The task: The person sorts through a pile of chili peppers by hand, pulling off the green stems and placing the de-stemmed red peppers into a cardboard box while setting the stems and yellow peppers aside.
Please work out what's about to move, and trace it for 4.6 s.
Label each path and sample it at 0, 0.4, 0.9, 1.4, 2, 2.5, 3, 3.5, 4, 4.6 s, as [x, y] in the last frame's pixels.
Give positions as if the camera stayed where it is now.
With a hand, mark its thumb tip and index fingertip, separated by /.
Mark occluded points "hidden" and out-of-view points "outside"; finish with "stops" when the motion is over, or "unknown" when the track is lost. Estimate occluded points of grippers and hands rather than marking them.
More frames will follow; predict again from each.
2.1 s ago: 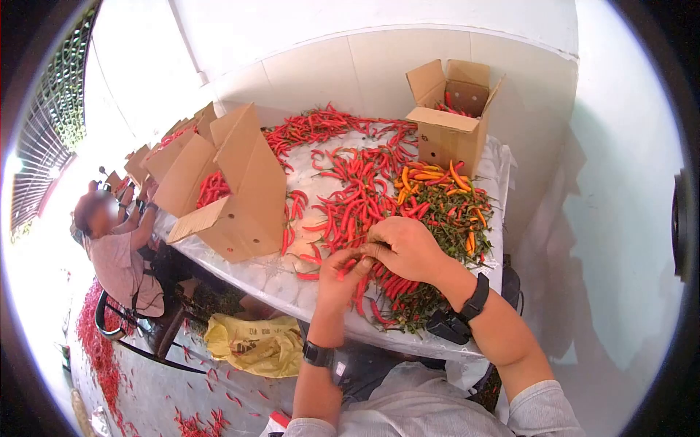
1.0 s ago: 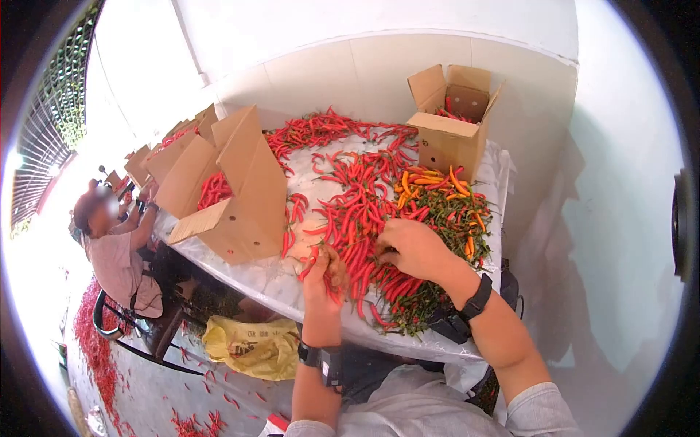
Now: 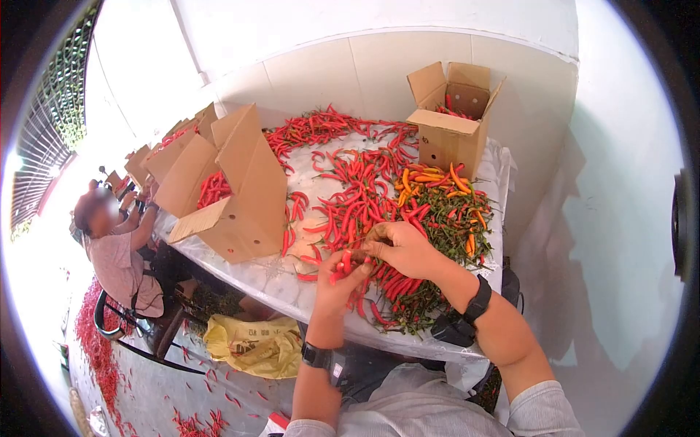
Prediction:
bunch of red chili peppers: [342, 265] [345, 270] [343, 265] [344, 266] [322, 277] [322, 277] [320, 269] [335, 265] [340, 267] [329, 273]
red chili pepper: hidden hidden hidden hidden hidden hidden [385, 240] [364, 267] [365, 287] hidden
left hand: [367, 266]/[362, 254] [370, 274]/[364, 264] [371, 263]/[363, 254] [370, 268]/[365, 259] [307, 249]/[314, 247] [311, 250]/[317, 253] [329, 253]/[332, 248] [354, 255]/[355, 247] [368, 267]/[361, 250] [326, 253]/[336, 250]
right hand: [365, 247]/[365, 250] [364, 253]/[359, 261] [362, 254]/[370, 250] [364, 244]/[363, 254] [393, 279]/[388, 273] [383, 283]/[379, 277] [395, 209]/[390, 208] [372, 238]/[370, 235] [362, 255]/[376, 253] [395, 204]/[396, 213]

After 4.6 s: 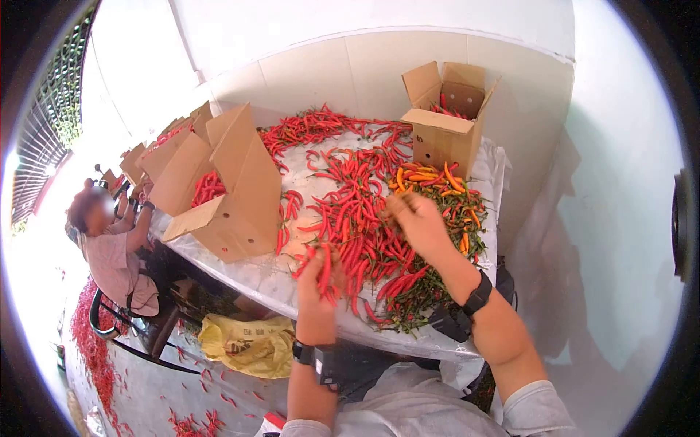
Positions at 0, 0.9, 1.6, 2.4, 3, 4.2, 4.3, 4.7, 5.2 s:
red chili pepper: hidden hidden hidden [359, 216] [359, 289] hidden hidden hidden hidden
left hand: [319, 251]/[329, 248] [317, 247]/[324, 245] [311, 247]/[320, 244] [331, 252]/[330, 244] [355, 267]/[351, 252] [296, 245]/[309, 238] [297, 245]/[309, 237] [298, 246]/[310, 238] [316, 248]/[325, 244]
right hand: [389, 202]/[389, 211] [384, 215]/[388, 208] [404, 207]/[417, 205] [378, 219]/[375, 225] [351, 250]/[362, 255] [485, 169]/[504, 168] [469, 170]/[499, 159] [407, 203]/[408, 186] [375, 245]/[372, 234]

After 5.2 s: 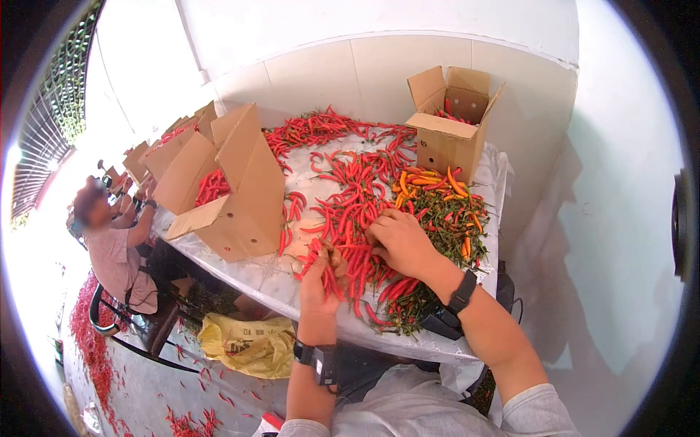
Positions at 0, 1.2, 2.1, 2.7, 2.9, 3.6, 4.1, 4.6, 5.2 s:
bunch of red chili peppers: [324, 271] [337, 262] [323, 271] [322, 268] [324, 268] [324, 263] [337, 261] [223, 307] [229, 313]
left hand: [319, 250]/[328, 246] [356, 260]/[351, 248] [310, 248]/[319, 245] [320, 249]/[324, 247] [322, 248]/[327, 247] [333, 250]/[334, 247] [356, 258]/[351, 249] [216, 297]/[221, 296] [220, 299]/[225, 301]
right hand: [377, 248]/[375, 237] [365, 239]/[372, 249] [386, 235]/[375, 218] [384, 250]/[374, 240] [381, 253]/[369, 245] [373, 243]/[368, 233] [374, 229]/[372, 219] [374, 256]/[363, 251] [372, 254]/[366, 250]

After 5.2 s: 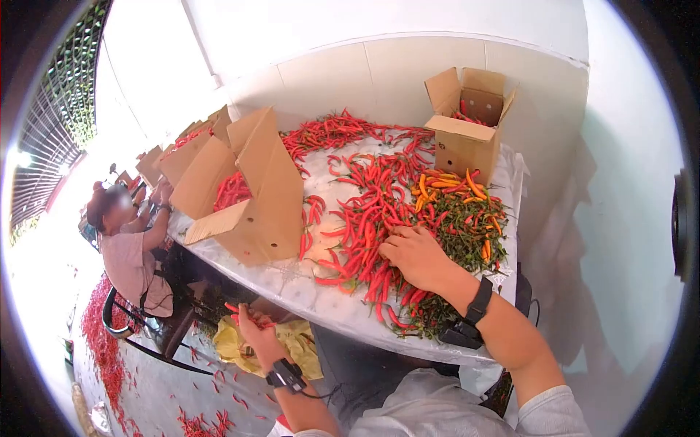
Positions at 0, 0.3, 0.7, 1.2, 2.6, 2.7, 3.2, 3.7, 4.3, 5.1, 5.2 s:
bunch of red chili peppers: [247, 317] [275, 295] [359, 281] [359, 269] [348, 277] [349, 275] [349, 276] [355, 268] [364, 268] [359, 268] [352, 267]
left hand: [238, 303]/[244, 305] [275, 277]/[277, 282] [360, 257]/[372, 256] [372, 267]/[376, 260] [349, 265]/[353, 257] [351, 264]/[355, 257] [350, 264]/[356, 259] [369, 270]/[366, 255] [380, 276]/[375, 257] [369, 275]/[369, 263] [365, 270]/[368, 262]
right hand: [395, 258]/[389, 254] [389, 247]/[392, 241] [393, 238]/[402, 242] [397, 227]/[395, 238] [478, 180]/[483, 173] [440, 202]/[446, 196] [411, 245]/[424, 236] [385, 254]/[393, 251] [381, 255]/[389, 262] [423, 206]/[422, 208] [448, 197]/[452, 190]

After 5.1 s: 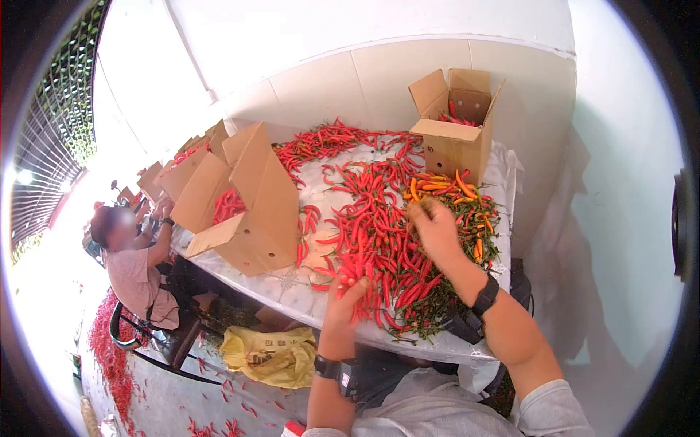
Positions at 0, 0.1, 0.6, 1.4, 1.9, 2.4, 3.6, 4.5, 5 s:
bunch of red chili peppers: [351, 273] [345, 273] [342, 277] [344, 277] [349, 272] [350, 273] [204, 321] [329, 264] [346, 251]
red chili pepper: hidden hidden hidden [367, 266] [372, 282] [374, 288] hidden hidden hidden
left hand: [361, 280]/[361, 268] [356, 275]/[360, 267] [353, 274]/[351, 265] [331, 266]/[350, 264] [367, 276]/[356, 260] [370, 284]/[362, 261] [211, 305]/[198, 311] [344, 273]/[329, 264] [360, 260]/[354, 249]
right hand: [409, 210]/[410, 212] [435, 200]/[438, 192] [406, 264]/[417, 251] [372, 254]/[374, 263] [370, 261]/[377, 261] [370, 265]/[386, 259] [429, 205]/[430, 197] [384, 266]/[378, 255] [387, 230]/[386, 229]

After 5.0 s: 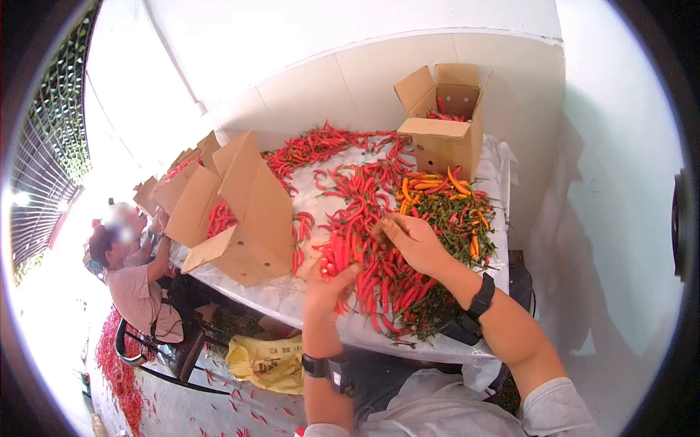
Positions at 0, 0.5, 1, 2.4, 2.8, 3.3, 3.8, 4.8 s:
bunch of red chili peppers: [338, 258] [357, 264] [352, 269] [329, 285] [328, 284] [326, 287] [336, 285] [337, 277]
red chili pepper: hidden hidden hidden hidden hidden [373, 241] [397, 211] [415, 221]
left hand: [353, 266]/[346, 255] [372, 275]/[365, 264] [367, 282]/[362, 264] [317, 275]/[324, 265] [323, 274]/[326, 266] [313, 273]/[319, 267] [332, 274]/[336, 266] [342, 272]/[345, 266]
right hand: [378, 235]/[377, 233] [374, 247]/[384, 249] [383, 247]/[380, 243] [427, 203]/[426, 193] [382, 273]/[371, 271] [394, 242]/[386, 232] [400, 213]/[393, 196] [403, 233]/[405, 219]

